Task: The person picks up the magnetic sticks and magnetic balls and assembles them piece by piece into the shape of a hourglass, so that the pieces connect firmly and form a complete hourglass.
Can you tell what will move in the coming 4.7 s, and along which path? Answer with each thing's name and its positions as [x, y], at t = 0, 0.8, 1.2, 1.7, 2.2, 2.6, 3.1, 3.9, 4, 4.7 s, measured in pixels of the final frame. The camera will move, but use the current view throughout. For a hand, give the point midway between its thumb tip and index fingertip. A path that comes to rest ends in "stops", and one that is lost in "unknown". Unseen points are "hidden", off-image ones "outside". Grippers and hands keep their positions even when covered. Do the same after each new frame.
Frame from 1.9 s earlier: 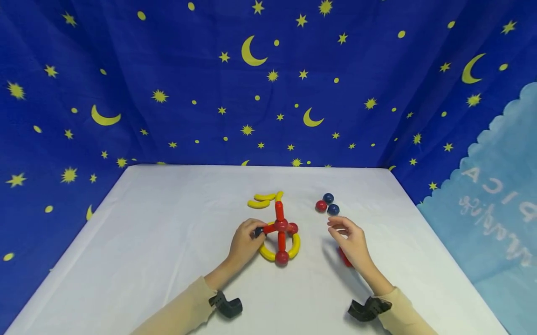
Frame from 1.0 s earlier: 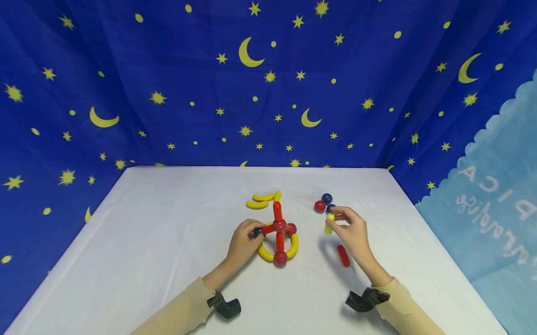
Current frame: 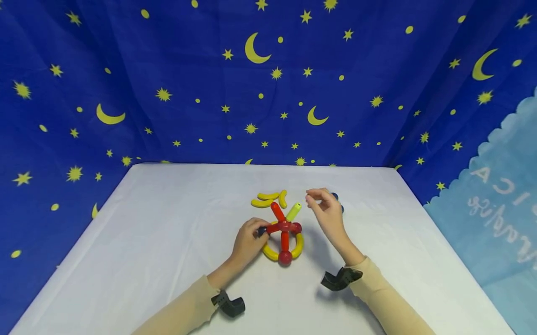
blue magnetic ball: [337, 210] [338, 210] [333, 197] [278, 191] [271, 197] stops
blue magnetic ball: [334, 196] [334, 196] [334, 196] [334, 196] [334, 196] [334, 196] [334, 196] [307, 195] [303, 198] [299, 195]
left hand: [268, 230] [266, 228] [266, 228] [266, 228] [268, 217] [266, 205] stops
right hand: [305, 196] [336, 205] [329, 196] [278, 190] [272, 195] [310, 179] [331, 193] [301, 192] [298, 195] [291, 194]

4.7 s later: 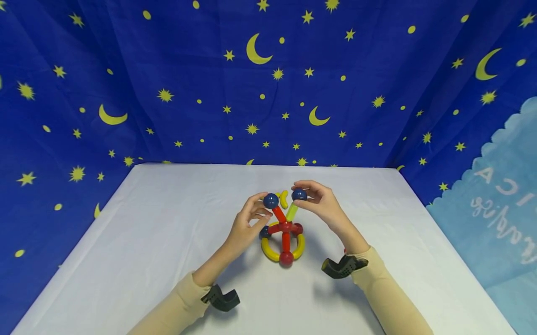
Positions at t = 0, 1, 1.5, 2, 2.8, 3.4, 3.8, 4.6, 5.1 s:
blue magnetic ball: [271, 201] [271, 201] [271, 201] [271, 202] [271, 206] [269, 212] stops
curved yellow magnetic stick: [284, 199] [285, 203] [297, 178] [284, 178] [283, 192] [275, 195] stops
red magnetic stick: [350, 256] [350, 256] [350, 256] [350, 256] [350, 256] [350, 256] [350, 256] [307, 223] [293, 220]
right hand: [292, 194] [284, 201] [296, 182] [285, 181] [280, 190] [302, 181] [346, 240] [307, 219] [293, 217]

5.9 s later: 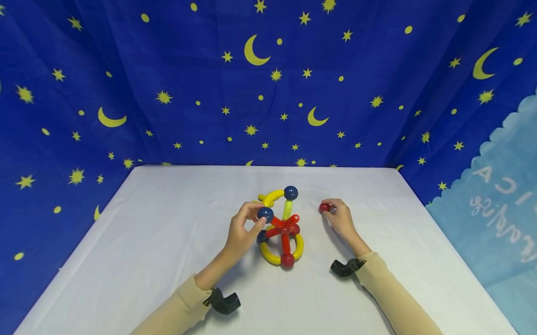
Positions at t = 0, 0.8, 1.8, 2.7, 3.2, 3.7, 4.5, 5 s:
blue magnetic ball: [290, 193] [290, 193] [290, 193] [290, 193] [290, 193] [290, 193] [290, 193] [279, 190]
red magnetic ball: [325, 207] [302, 211] [300, 214] [300, 214] [300, 214] [310, 221] [315, 216] [313, 209]
curved yellow magnetic stick: [262, 197] [262, 197] hidden [300, 193] [307, 194] [307, 198] [306, 197] [299, 193]
right hand: [322, 206] [298, 210] [274, 196] [301, 183] [305, 182] [302, 188] [297, 186] [289, 184]

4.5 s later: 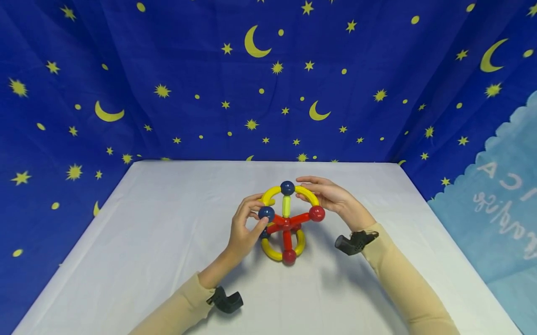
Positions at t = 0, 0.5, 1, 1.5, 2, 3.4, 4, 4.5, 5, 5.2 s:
blue magnetic ball: [266, 214] [269, 220] stops
blue magnetic ball: [287, 188] [280, 188] stops
red magnetic ball: [316, 213] [315, 206] [312, 202] [312, 202] [312, 202] [312, 202] [314, 199] [302, 196] stops
curved yellow magnetic stick: [308, 194] [301, 189] [297, 187] stops
curved yellow magnetic stick: [271, 202] [271, 202] [271, 202] [271, 202] hidden [293, 224] [297, 224] stops
right hand: [299, 183] [290, 180] [284, 176] [277, 194] [284, 191] [298, 213] [311, 211] [304, 209] [302, 211] [306, 209]

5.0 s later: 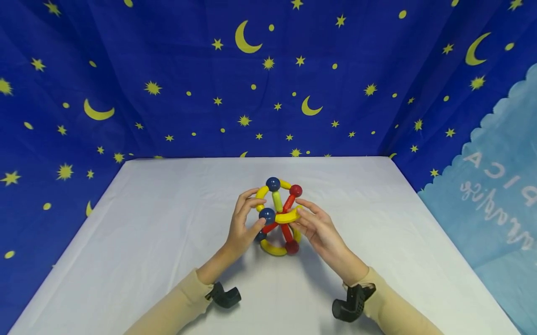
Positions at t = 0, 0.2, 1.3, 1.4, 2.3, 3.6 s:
red magnetic ball: [295, 191] [295, 191] [295, 191] [295, 191] [304, 193] [307, 204]

